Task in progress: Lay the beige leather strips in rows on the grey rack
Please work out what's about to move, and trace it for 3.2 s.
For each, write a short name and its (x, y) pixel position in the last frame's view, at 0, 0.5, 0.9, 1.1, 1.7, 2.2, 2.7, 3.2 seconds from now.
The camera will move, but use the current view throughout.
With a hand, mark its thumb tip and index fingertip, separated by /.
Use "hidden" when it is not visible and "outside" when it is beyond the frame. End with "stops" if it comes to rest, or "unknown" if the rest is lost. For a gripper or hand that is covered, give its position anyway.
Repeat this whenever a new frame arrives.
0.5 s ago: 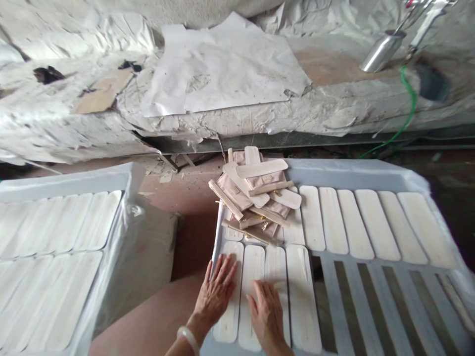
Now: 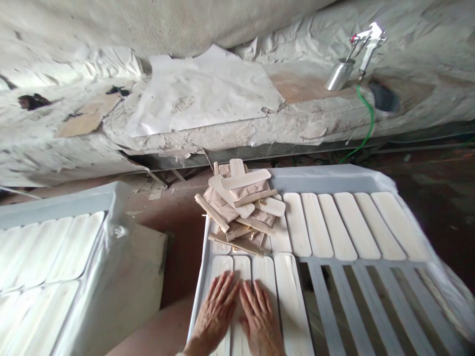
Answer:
left hand: (231, 301)/(240, 284) (229, 302)/(238, 284) (234, 300)/(238, 280) (235, 300)/(239, 280) (243, 292)/(251, 275) (256, 294)/(266, 280) stops
right hand: (248, 316)/(240, 290) (246, 319)/(243, 292) (247, 320)/(243, 292) (255, 313)/(252, 287) (281, 297)/(284, 275) (286, 290)/(284, 273) (283, 263)/(284, 244) (286, 254)/(283, 239)

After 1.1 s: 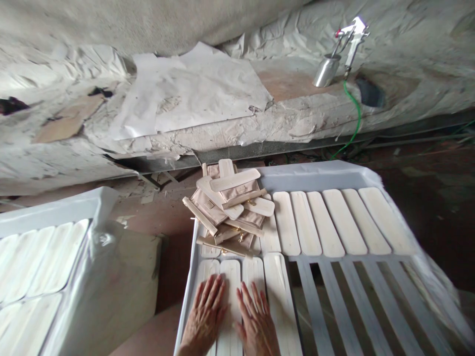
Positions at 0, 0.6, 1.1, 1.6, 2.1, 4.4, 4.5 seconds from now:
left hand: (221, 304)/(224, 284) (229, 295)/(237, 278) (242, 296)/(252, 282) stops
right hand: (240, 316)/(237, 290) (267, 298)/(270, 276) (272, 291)/(270, 273) (270, 263)/(271, 245) (272, 254)/(270, 239) unknown

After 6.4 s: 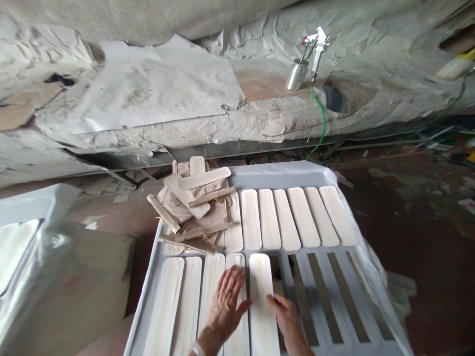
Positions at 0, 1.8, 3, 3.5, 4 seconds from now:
beige strip with pouch: (263, 305) hidden (261, 292) stops
beige strip with pouch: (206, 222) (247, 269) hidden hidden (290, 297)
left hand: (244, 297)/(246, 276) (245, 296)/(248, 281) (256, 302)/(261, 281) (269, 305)/(273, 285) (280, 301)/(282, 279)
right hand: (268, 295)/(276, 309) (256, 263)/(249, 253) unknown

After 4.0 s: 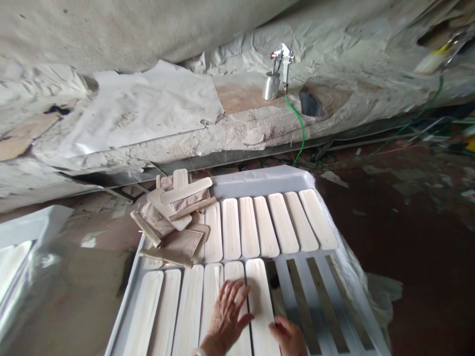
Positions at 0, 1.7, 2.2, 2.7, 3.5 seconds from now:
beige strip with pouch: (261, 307) (258, 286) stops
beige strip with pouch: (178, 246) (208, 279) (255, 292) (296, 304) (284, 297)
left hand: (248, 311)/(249, 288) (160, 284)/(166, 269) (263, 304)/(266, 279) (266, 292)/(273, 275) (269, 296)/(275, 275)
right hand: (269, 323)/(270, 330) (209, 291)/(214, 276) unknown

